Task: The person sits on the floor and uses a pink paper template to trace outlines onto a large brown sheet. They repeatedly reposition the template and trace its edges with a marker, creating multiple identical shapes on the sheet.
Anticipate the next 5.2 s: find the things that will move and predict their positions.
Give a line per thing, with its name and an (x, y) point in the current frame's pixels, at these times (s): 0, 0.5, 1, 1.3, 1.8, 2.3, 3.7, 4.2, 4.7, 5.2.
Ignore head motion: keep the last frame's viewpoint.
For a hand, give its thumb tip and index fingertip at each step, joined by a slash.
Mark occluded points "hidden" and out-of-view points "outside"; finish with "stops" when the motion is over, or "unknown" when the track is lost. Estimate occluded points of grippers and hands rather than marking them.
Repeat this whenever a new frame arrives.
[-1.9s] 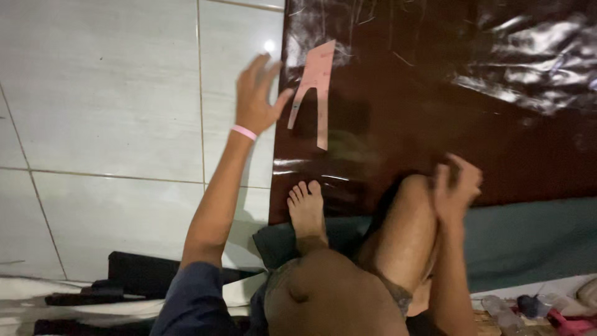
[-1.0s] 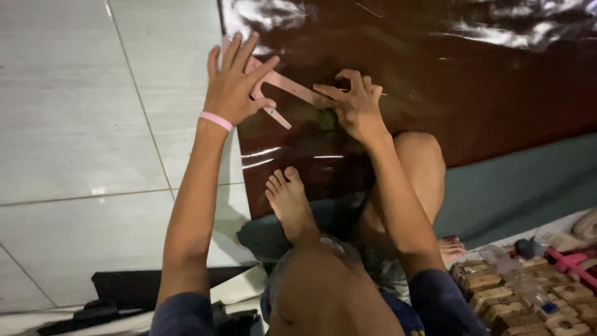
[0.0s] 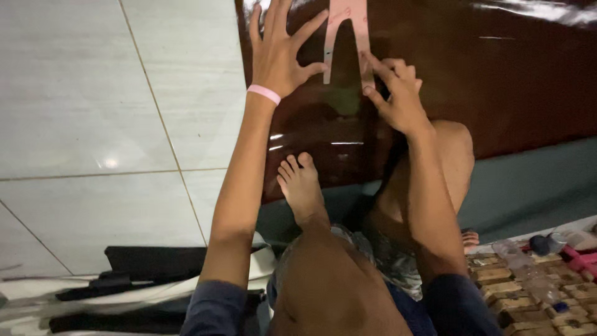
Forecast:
pink paper template: (347, 12) (344, 13) (355, 18) (308, 29) (303, 46) (299, 50) (297, 52) (296, 52) (294, 51) (279, 44)
left hand: (325, 69)/(323, 14) (323, 74)/(322, 14) (318, 70)/(318, 13) (260, 60)/(237, 25) (260, 73)/(247, 43) (260, 77)/(240, 48) (255, 80)/(235, 74) (255, 81)/(236, 72) (255, 61)/(253, 54) (313, 75)/(305, 51)
right hand: (366, 96)/(368, 59) (363, 92)/(371, 53) (363, 87)/(370, 50) (324, 101)/(329, 66) (315, 100)/(321, 64) (314, 98)/(314, 67) (308, 96)/(311, 64) (309, 94)/(311, 65) (308, 95)/(322, 55) (266, 101)/(256, 95)

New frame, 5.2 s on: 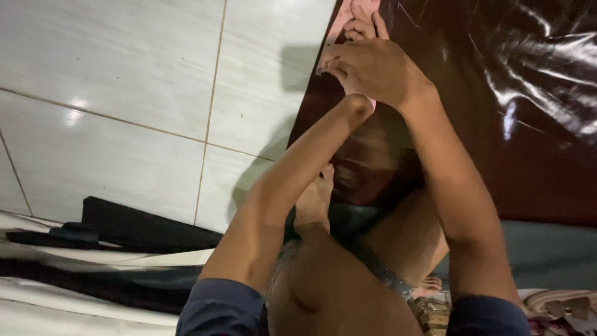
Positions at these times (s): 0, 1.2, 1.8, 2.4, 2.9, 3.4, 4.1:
pink paper template: (344, 19) (372, 26) (400, 31) (406, 36) (395, 27) (393, 22) (405, 30)
thin marker pen: hidden hidden (385, 119) (392, 124) (397, 128) (415, 118) (386, 60)
left hand: (365, 63)/(367, 36) (381, 89)/(386, 74) (353, 80)/(392, 76) (361, 64)/(404, 25) (361, 59)/(384, 61) (381, 67)/(386, 59) (349, 61)/(386, 17)

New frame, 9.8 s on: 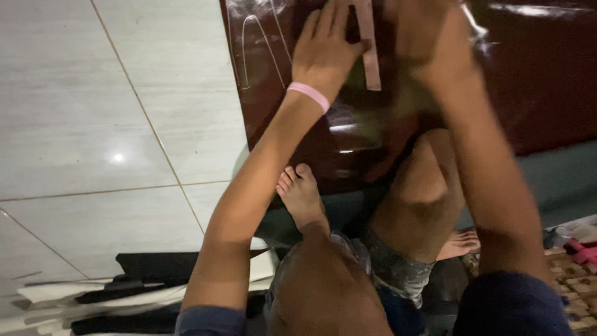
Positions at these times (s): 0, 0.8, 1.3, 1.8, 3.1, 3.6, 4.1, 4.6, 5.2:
pink paper template: (362, 9) (369, 16) (361, 9) (355, 10) (357, 28) (341, 86) (343, 78) stops
thin marker pen: hidden (359, 87) (378, 91) (395, 95) (378, 51) (400, 62) (417, 70) stops
left hand: (353, 58)/(363, 47) (330, 60)/(364, 35) (339, 50)/(359, 28) (331, 51)/(358, 34) (335, 45)/(327, 23) (332, 71)/(300, 48) (330, 112)/(315, 39) stops

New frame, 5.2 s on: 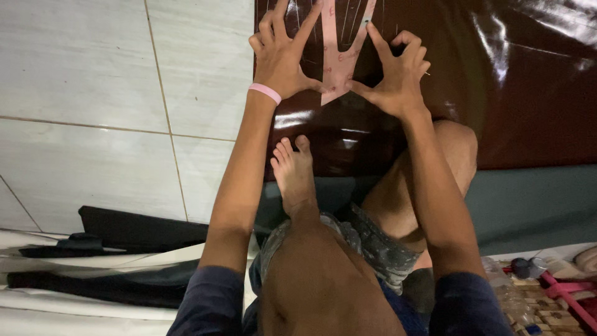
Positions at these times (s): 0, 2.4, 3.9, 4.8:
pink paper template: (340, 57) (369, 72) (364, 63) (360, 64)
thin marker pen: (416, 63) hidden (350, 120) (397, 32)
left hand: (322, 93)/(321, 7) (334, 82)/(346, 34) (348, 71)/(381, 9) (340, 76)/(383, 7)

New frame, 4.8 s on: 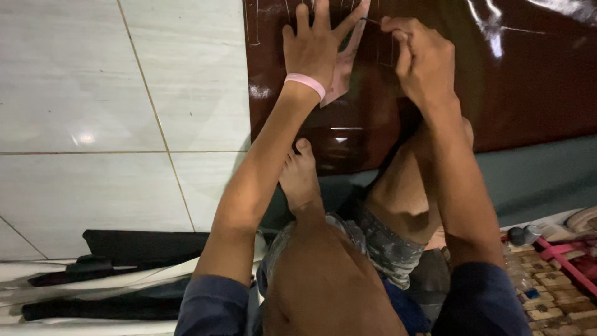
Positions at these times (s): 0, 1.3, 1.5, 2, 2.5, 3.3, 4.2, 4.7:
pink paper template: (344, 58) outside outside outside outside outside outside outside
thin marker pen: (379, 23) hidden hidden outside outside outside outside outside
left hand: (325, 71)/outside outside (380, 36)/outside (329, 52)/(338, 11) outside outside outside outside
right hand: (399, 31)/(390, 25) (562, 59)/(566, 51) (509, 46)/outside (491, 8)/outside outside (501, 4)/outside (528, 13)/outside (512, 2)/outside

